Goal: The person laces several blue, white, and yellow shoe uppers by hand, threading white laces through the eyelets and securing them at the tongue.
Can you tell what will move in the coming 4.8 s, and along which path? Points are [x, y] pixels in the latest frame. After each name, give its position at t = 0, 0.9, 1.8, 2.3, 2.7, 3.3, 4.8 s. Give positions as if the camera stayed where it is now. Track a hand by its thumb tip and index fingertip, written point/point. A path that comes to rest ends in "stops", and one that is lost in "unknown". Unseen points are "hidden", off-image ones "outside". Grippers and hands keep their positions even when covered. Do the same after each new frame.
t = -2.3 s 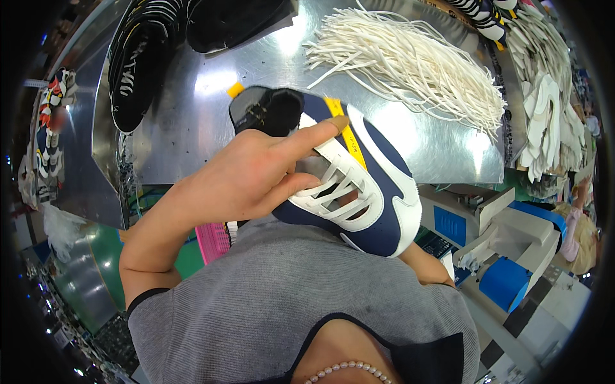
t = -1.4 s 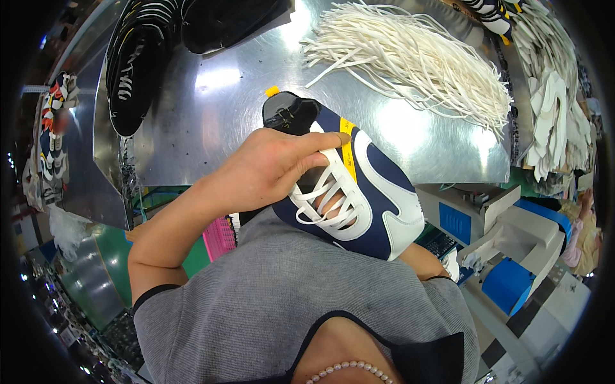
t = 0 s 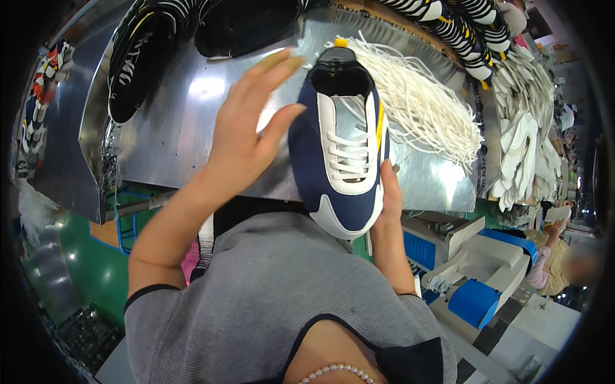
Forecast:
navy, white and yellow shoe upper: [341, 144] [302, 145] [311, 161] [323, 157] [309, 164] [323, 177] [315, 181]
small lacing awl: hidden [339, 198] [332, 197] [372, 180] [366, 187] [369, 215] [351, 204]
left hand: [291, 112]/[295, 68] [293, 169]/[295, 149] [298, 187]/[301, 164] [292, 186]/[302, 159] [287, 184]/[295, 162] [294, 206]/[306, 177] [293, 206]/[305, 180]
right hand: [385, 159]/[360, 141] [324, 184]/[327, 176] [319, 200]/[325, 193] [355, 181]/[359, 172] [349, 183]/[355, 177] [341, 229]/[339, 224] [343, 213]/[342, 205]

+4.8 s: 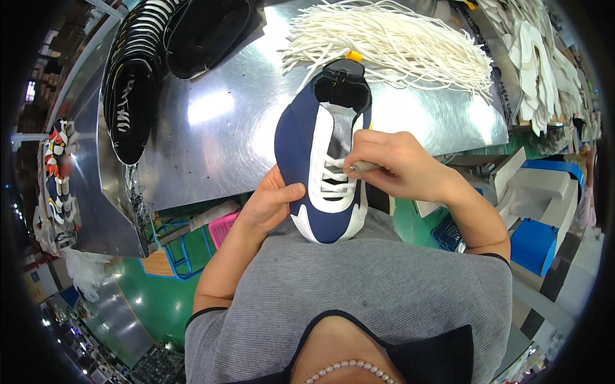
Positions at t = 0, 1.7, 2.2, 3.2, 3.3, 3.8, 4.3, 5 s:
navy, white and yellow shoe upper: [325, 154] [271, 144] [113, 120] [137, 122] stops
navy, white and yellow shoe upper: [209, 36] [209, 36] [209, 36] [229, 117] [236, 118] [243, 131] [245, 141] [257, 134]
small lacing awl: [363, 166] [347, 124] [331, 122] [347, 11] [346, 13] [329, 62] [310, 117] [309, 137]
white shoelace: hidden hidden hidden hidden hidden [427, 212] [299, 152] [295, 159]
left hand: [305, 185]/[315, 156] [236, 167]/[253, 140] [143, 109]/[137, 95] [291, 144]/[292, 119] [326, 155]/[330, 127] [238, 131]/[229, 113] [256, 116]/[271, 137] [275, 126]/[278, 116]
right hand: [359, 178]/[353, 169] [322, 132]/[339, 129] [316, 124]/[323, 126] [337, 15]/[337, 10] [336, 15]/[338, 9] [431, 126]/[426, 121] [290, 119]/[288, 123] [292, 137]/[297, 129]

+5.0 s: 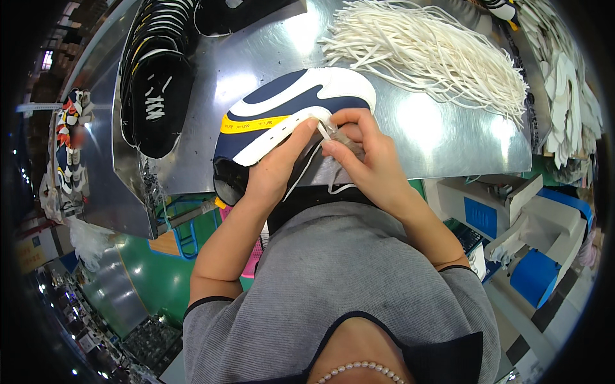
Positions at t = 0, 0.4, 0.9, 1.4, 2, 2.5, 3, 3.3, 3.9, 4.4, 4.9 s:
navy, white and yellow shoe upper: [288, 130] [283, 131] [294, 115] [293, 115] [297, 81] [301, 74] [223, 31] [299, 81] [304, 113] [307, 115] [309, 115]
small lacing awl: [346, 142] [344, 134] hidden hidden [354, 117] [371, 130] [370, 118] [369, 112] [368, 102] [375, 137] [360, 132]
white shoelace: [329, 163] [331, 159] [347, 183] [351, 173] [332, 145] [335, 140] [319, 118] [362, 141] [362, 133] [357, 115] [357, 112]
left hand: [311, 126]/[314, 114] [313, 134]/[313, 122] [285, 127]/[292, 121] [300, 127]/[300, 119] [317, 121]/[319, 108] [317, 117]/[318, 101] [218, 66]/[207, 50] [292, 103]/[288, 88] [333, 125]/[326, 113] [342, 115]/[330, 117] [337, 119]/[327, 121]
right hand: [329, 141]/[334, 131] [338, 136]/[341, 129] [347, 116]/[354, 94] [343, 98]/[365, 77] [331, 116]/[331, 124] [362, 107]/[345, 115] [384, 207]/[387, 206] [394, 211]/[393, 200] [344, 103]/[349, 100] [364, 133]/[368, 131] [361, 134]/[367, 134]

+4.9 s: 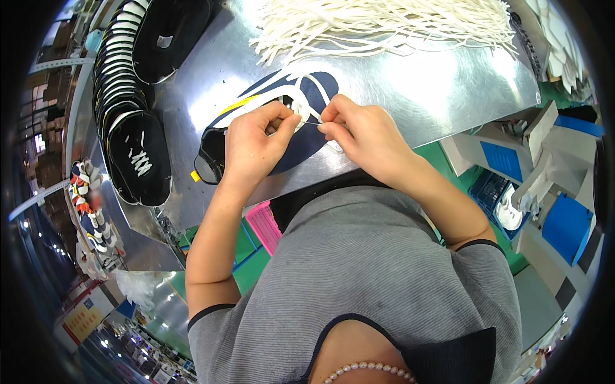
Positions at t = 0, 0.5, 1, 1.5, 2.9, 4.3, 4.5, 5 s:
navy, white and yellow shoe upper: [269, 123] [269, 123] [270, 121] [268, 129] [267, 134] [289, 116] [292, 115] [293, 121]
small lacing awl: [322, 125] [318, 124] [318, 125] hidden [350, 97] [382, 97] [356, 88] [340, 99]
white shoelace: [312, 104] [310, 105] [311, 104] [301, 104] [310, 172] [339, 130] [335, 122] [334, 137]
left hand: [295, 119]/[287, 124] [294, 118]/[286, 123] [296, 122]/[289, 122] [296, 128]/[292, 116] [284, 140]/[286, 142] [306, 103]/[304, 99] [296, 107]/[290, 95] [313, 101]/[316, 111]
right hand: [322, 127]/[331, 123] [322, 125]/[329, 121] [321, 125]/[329, 120] [321, 127]/[323, 110] [318, 107]/[338, 86] [355, 97]/[350, 87] [332, 94]/[330, 93] [325, 103]/[332, 77]

